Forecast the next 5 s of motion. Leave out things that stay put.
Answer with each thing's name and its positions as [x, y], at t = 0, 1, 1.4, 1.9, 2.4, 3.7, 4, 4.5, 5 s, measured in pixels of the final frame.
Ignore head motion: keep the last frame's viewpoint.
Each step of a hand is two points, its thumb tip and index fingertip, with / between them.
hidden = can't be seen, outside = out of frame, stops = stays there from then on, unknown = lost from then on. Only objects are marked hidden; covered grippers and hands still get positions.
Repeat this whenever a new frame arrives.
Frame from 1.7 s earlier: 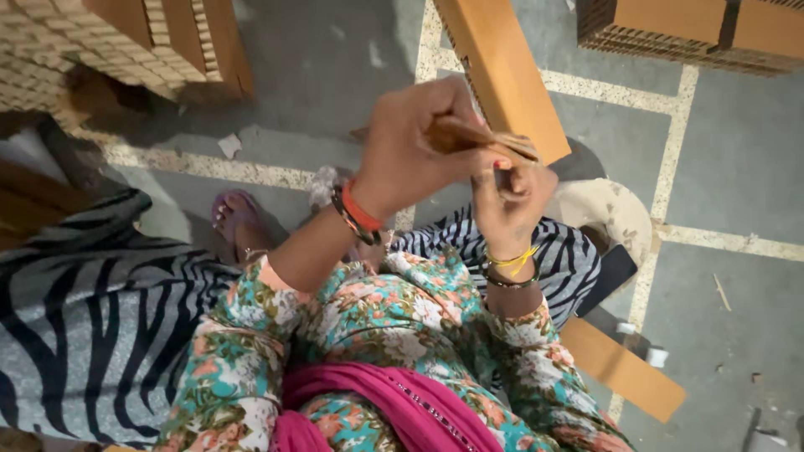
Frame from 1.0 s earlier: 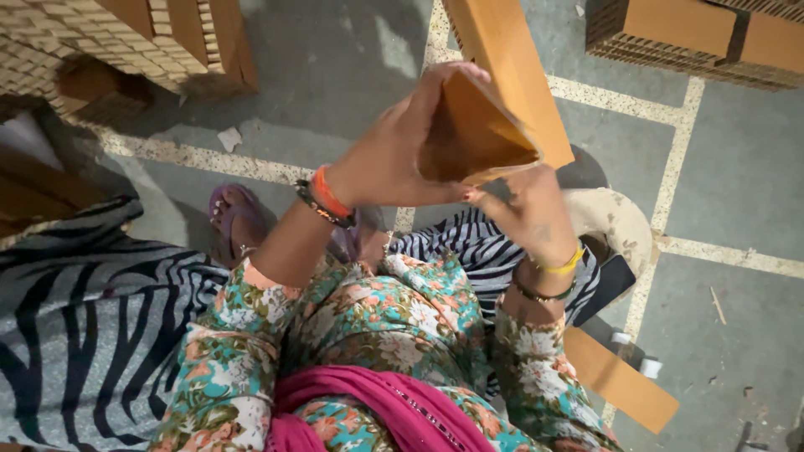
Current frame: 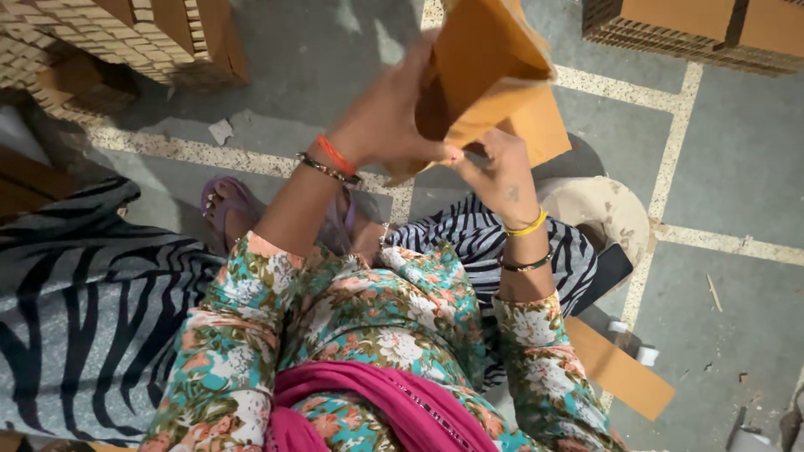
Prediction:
folded brown cardboard cover: [484, 75] [493, 68] [486, 61] [476, 63] [489, 71] [307, 32] [323, 42] [361, 55] [465, 27]
long honeycomb cardboard block: [534, 123] [534, 123] [534, 123] [534, 123] [534, 123] [510, 38] [424, 99] [382, 106] [377, 90]
left hand: [460, 156]/[442, 25] [447, 142]/[434, 36] [451, 107]/[432, 72] [432, 140]/[406, 52] [437, 125]/[422, 91] [340, 41]/[266, 1] [310, 6]/outside [390, 34]/outside [393, 112]/[372, 65]
right hand: [451, 157]/[463, 144] [443, 147]/[450, 123] [449, 117]/[459, 108] [434, 146]/[434, 131] [439, 134]/[441, 126] [521, 136]/[575, 91] [472, 146]/[500, 97] [505, 126]/[503, 92] [502, 96]/[525, 81]

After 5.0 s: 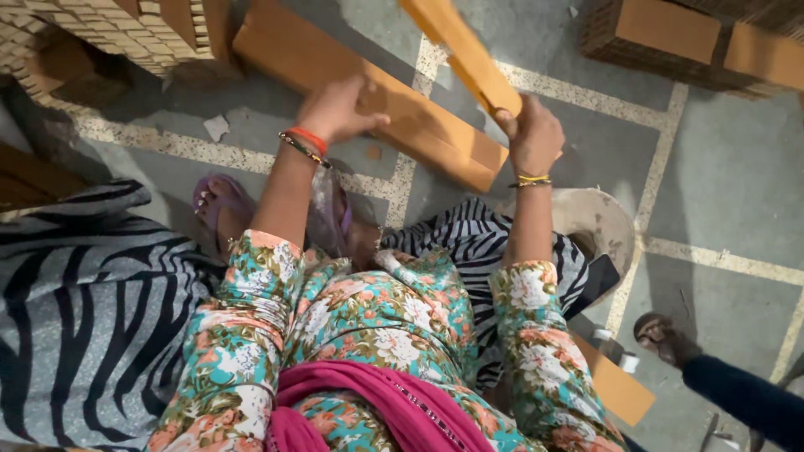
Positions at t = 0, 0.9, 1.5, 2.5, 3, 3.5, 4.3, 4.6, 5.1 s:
folded brown cardboard cover: [459, 44] [370, 89] [366, 103] [410, 126] [415, 125] [415, 128] [404, 148] [409, 139] [408, 139]
left hand: [386, 123]/[366, 76] [334, 52]/[356, 22] [329, 115]/[341, 56] [303, 53]/[302, 39] [300, 58]/[304, 49] [299, 59]/[306, 53] [386, 162]/[384, 99] [410, 173]/[420, 110] [408, 174]/[417, 111]
right hand: [491, 112]/[514, 99] [448, 123]/[451, 92] [400, 164]/[430, 101] [544, 131]/[537, 130] [549, 132]/[534, 128] [544, 136]/[534, 133] [441, 158]/[461, 122] [414, 178]/[449, 109] [413, 175]/[443, 109]

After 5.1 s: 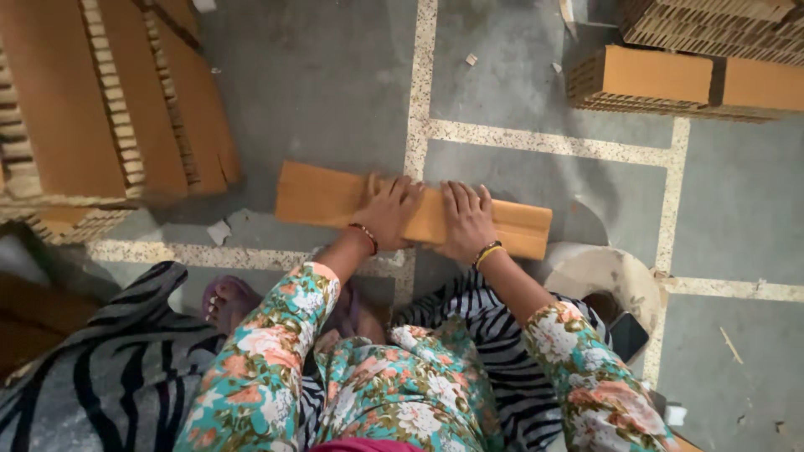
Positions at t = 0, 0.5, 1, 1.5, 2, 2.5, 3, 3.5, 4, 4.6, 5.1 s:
left hand: [418, 247]/[420, 184] [410, 239]/[417, 184] [383, 231]/[390, 167] [353, 219]/[348, 161] [343, 221]/[345, 160] [414, 222]/[422, 181] [414, 226]/[418, 182] [360, 222]/[358, 160] [348, 220]/[340, 160] [369, 234]/[363, 177] [407, 218]/[413, 184]
right hand: [423, 246]/[446, 181] [425, 238]/[443, 181] [452, 245]/[470, 181] [487, 246]/[504, 189] [486, 244]/[504, 186] [425, 223]/[434, 180] [420, 223]/[430, 182] [453, 238]/[471, 176] [471, 242]/[494, 185] [444, 245]/[465, 188] [409, 234]/[422, 185]

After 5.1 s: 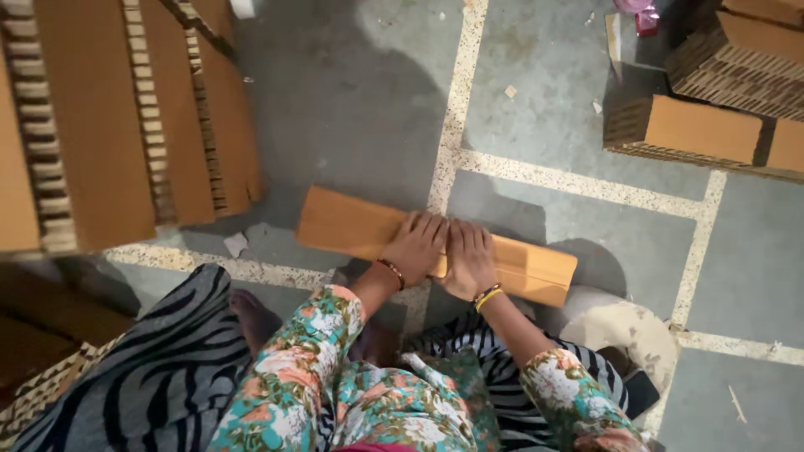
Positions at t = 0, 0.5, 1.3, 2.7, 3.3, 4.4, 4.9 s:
folded brown cardboard cover: [435, 249] [438, 228] [447, 232] [461, 233] [424, 236] [436, 237] [561, 223]
long honeycomb cardboard block: hidden hidden hidden hidden hidden [444, 209] [567, 192]
left hand: [434, 252]/[444, 217] [436, 251]/[452, 205] [366, 247]/[365, 183] [460, 213]/[451, 207] [296, 162]/[292, 170] [315, 198]/[317, 186] [374, 251]/[368, 215]
right hand: [434, 269]/[453, 220] [445, 254]/[462, 207] [560, 232]/[553, 231] [471, 215]/[477, 208] [563, 235]/[551, 238] [480, 252]/[460, 258] [577, 220]/[590, 202]

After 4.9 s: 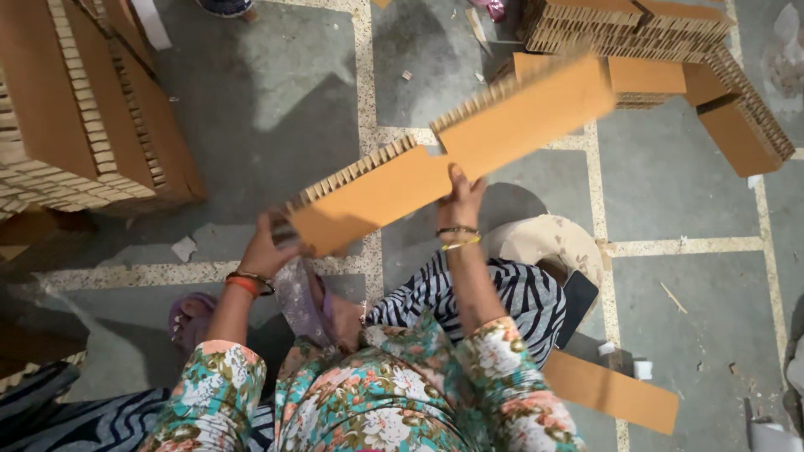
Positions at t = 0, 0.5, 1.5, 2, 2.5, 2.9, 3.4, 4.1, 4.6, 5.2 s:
folded brown cardboard cover: [446, 180] [369, 223] [349, 220] [340, 227] [339, 229] [338, 221] [329, 230] [335, 222] [339, 226] [341, 216]
left hand: [298, 245]/[287, 217] [368, 282]/[361, 280] [255, 216]/[246, 200] [242, 217]/[231, 204] [352, 226]/[340, 206] [351, 216]/[342, 199] [292, 233]/[284, 205] [243, 216]/[225, 200] [249, 219]/[240, 211] [358, 221]/[355, 203]
right hand: [453, 170]/[463, 159] [362, 254]/[346, 195] [448, 191]/[455, 191] [437, 193]/[445, 194] [352, 217]/[352, 204] [349, 207]/[351, 196] [368, 215]/[369, 207] [435, 189]/[435, 196] [431, 194]/[433, 196] [312, 222]/[311, 209]

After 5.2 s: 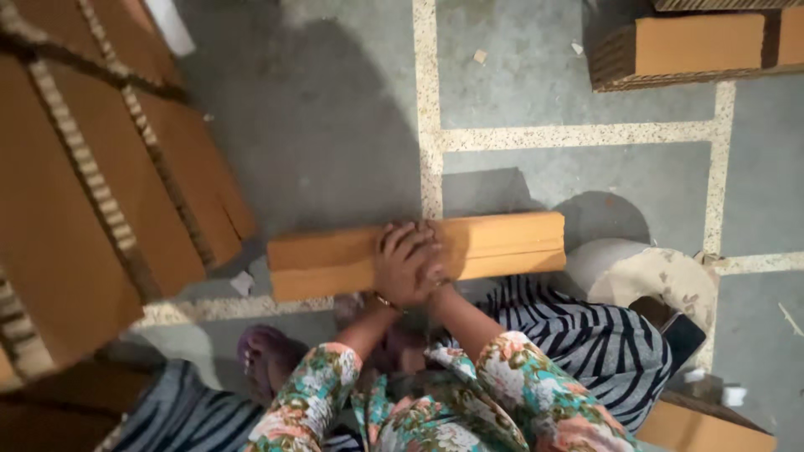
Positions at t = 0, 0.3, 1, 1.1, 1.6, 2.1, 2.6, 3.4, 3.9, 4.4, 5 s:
folded brown cardboard cover: [418, 255] [417, 257] [408, 266] [406, 262] [411, 258] [413, 262] [399, 257] [392, 247] [401, 251] [398, 262] [418, 255]
left hand: [439, 271]/[437, 247] [432, 267]/[434, 249] [421, 255]/[407, 242] [423, 249]/[407, 238] [424, 247]/[408, 233] [349, 248]/[336, 237] [278, 245]/[274, 237] [254, 220]/[252, 220] [260, 226]/[256, 234] [269, 234]/[250, 234] [409, 228]/[401, 225]
right hand: [385, 253]/[384, 236] [386, 255]/[385, 236] [523, 236]/[525, 227] [533, 228]/[533, 222] [539, 220]/[535, 217] [540, 233]/[538, 228] [538, 221]/[533, 217] [557, 208]/[541, 211] [549, 206]/[541, 211] [524, 222]/[535, 212] [408, 233]/[416, 230]

